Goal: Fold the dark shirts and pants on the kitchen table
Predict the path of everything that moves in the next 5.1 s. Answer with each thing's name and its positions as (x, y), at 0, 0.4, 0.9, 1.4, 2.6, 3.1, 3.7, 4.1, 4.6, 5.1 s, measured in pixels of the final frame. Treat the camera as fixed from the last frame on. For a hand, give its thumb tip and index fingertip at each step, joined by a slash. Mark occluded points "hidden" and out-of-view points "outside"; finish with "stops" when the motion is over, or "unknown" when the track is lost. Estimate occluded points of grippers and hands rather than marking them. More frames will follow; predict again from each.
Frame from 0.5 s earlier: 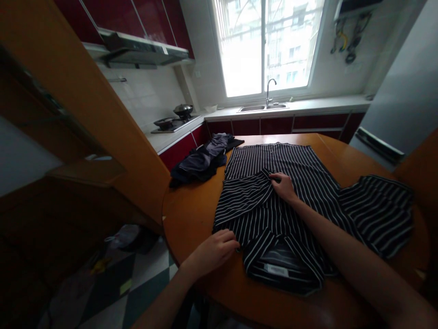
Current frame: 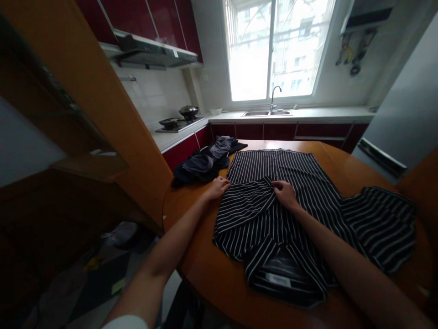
black shirt with white stripes: (282, 212) (283, 211) (282, 211) (281, 211) (272, 205) (278, 206) (273, 206) stops
left hand: (230, 184)/(230, 185) (228, 183)/(226, 186) (244, 201)/(245, 191) (245, 207)/(247, 194) (249, 190)/(250, 181) (259, 204)/(262, 193) (260, 204)/(264, 194) (260, 204)/(264, 194) (259, 204)/(263, 195) (267, 180)/(264, 178)
right hand: (276, 188)/(271, 184) (278, 184)/(274, 180) (280, 185)/(276, 180) (278, 183)/(274, 178) (266, 182)/(266, 177) unknown

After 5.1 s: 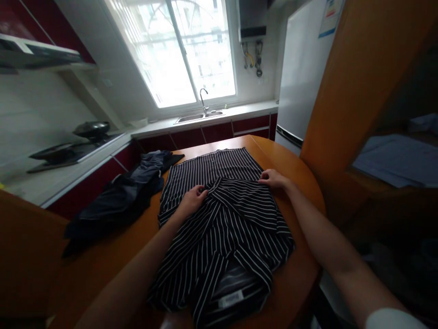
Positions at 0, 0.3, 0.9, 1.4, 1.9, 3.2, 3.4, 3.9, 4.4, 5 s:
left hand: (208, 192)/(206, 190) (213, 186)/(210, 181) (233, 193)/(232, 183) (224, 187)/(226, 182) (215, 189)/(214, 182) (229, 191)/(230, 184) (229, 191)/(230, 184) (215, 203)/(222, 192) outside/(216, 297) (197, 270)/(200, 273)
right hand: (258, 183)/(260, 182) (261, 182)/(262, 181) (250, 190)/(252, 179) (274, 203)/(271, 194) (284, 231)/(281, 233) (260, 203)/(257, 189) (269, 221)/(264, 204) (267, 272)/(250, 240) (275, 289)/(253, 284) (258, 241)/(250, 238)

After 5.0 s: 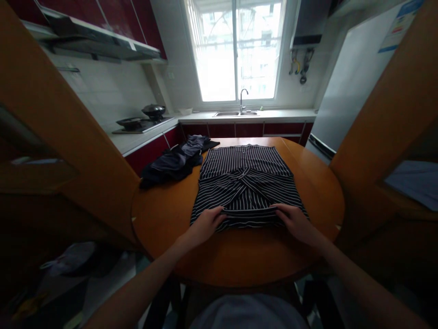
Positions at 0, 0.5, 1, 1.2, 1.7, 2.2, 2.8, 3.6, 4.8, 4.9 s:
left hand: (226, 216)/(227, 220) (227, 200)/(227, 197) (201, 228)/(201, 222) (198, 228)/(199, 226) (198, 220)/(197, 221) (242, 228)/(247, 206) (247, 241)/(252, 213) (196, 231)/(208, 217) (197, 225)/(208, 223) (195, 227)/(206, 226)
right hand: (275, 211)/(268, 209) (268, 198)/(265, 194) (296, 216)/(295, 211) (303, 221)/(303, 220) (306, 212)/(304, 214) (252, 226)/(249, 204) (250, 236)/(245, 210) (307, 220)/(290, 210) (304, 218)/(289, 214) (306, 220)/(291, 217)

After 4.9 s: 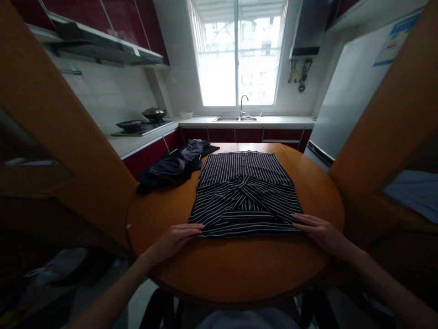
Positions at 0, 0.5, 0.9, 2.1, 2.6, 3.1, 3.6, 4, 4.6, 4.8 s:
black shirt with white stripes: (246, 191) (248, 209) (246, 195) (244, 191) (245, 190) (244, 191) (244, 189) (242, 190) (246, 189) (246, 189)
left hand: (193, 236)/(204, 234) (179, 260)/(189, 257) (192, 197)/(192, 200) (213, 177)/(212, 174) (250, 180)/(244, 186) (249, 186)/(252, 179) (226, 179)/(224, 181) (217, 182)/(213, 185) (233, 185)/(235, 179) (246, 194)/(245, 183)
right hand: (307, 230)/(292, 226) (329, 255)/(312, 247) (304, 198)/(303, 202) (275, 180)/(276, 183) (275, 178)/(276, 182) (277, 182)/(277, 182) (269, 177)/(266, 174) (258, 183)/(259, 186) (261, 182)/(260, 183) (261, 181)/(261, 181)

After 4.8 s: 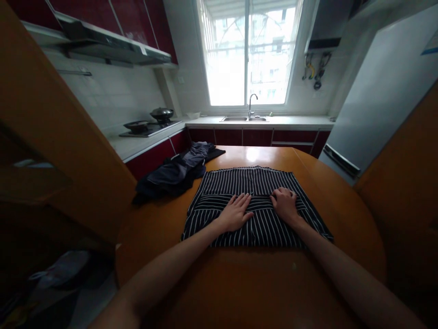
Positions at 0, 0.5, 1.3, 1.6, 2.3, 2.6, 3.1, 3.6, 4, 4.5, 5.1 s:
left hand: (254, 212)/(254, 197) (246, 203)/(246, 195) (242, 199)/(239, 202) (242, 197)/(235, 200) (237, 203)/(230, 205) (235, 205)/(230, 205) (232, 206)/(235, 198) (233, 200)/(227, 202) (237, 200)/(234, 201) (235, 199)/(231, 202) (222, 196)/(217, 196)
right hand: (272, 194)/(272, 195) (254, 207)/(252, 195) (261, 198)/(259, 196) (263, 197)/(263, 196) (263, 198)/(264, 198) (263, 198)/(264, 198) (263, 198)/(264, 199) (263, 198)/(264, 199) (263, 198)/(264, 199) (264, 198)/(264, 199) (266, 197)/(267, 196)

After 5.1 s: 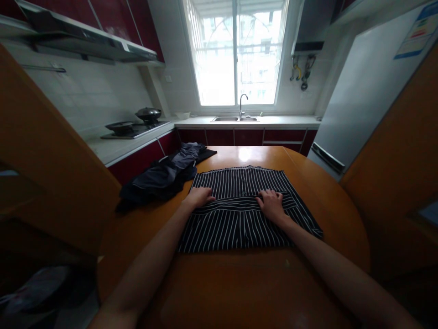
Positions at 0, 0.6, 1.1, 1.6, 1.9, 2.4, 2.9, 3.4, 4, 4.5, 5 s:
black shirt with white stripes: (245, 205) (246, 205) (245, 205) (245, 205) (246, 208) (248, 210) (249, 210) (246, 212) (243, 209) (247, 234) (246, 230)
left hand: (215, 198)/(209, 199) (247, 212)/(245, 198) (221, 204)/(218, 193) (214, 230)/(218, 211) (192, 249)/(196, 227) (175, 252)/(174, 251) (160, 247)/(163, 246) (175, 259)/(177, 231) (170, 248)/(186, 237) (171, 245)/(179, 230) (195, 215)/(193, 217)
right hand: (259, 197)/(259, 197) (250, 207)/(252, 196) (276, 200)/(282, 191) (270, 220)/(267, 204) (286, 235)/(281, 218) (319, 236)/(321, 236) (328, 235)/(327, 234) (320, 236)/(318, 222) (321, 241)/(301, 231) (315, 233)/(304, 225) (294, 212)/(294, 214)

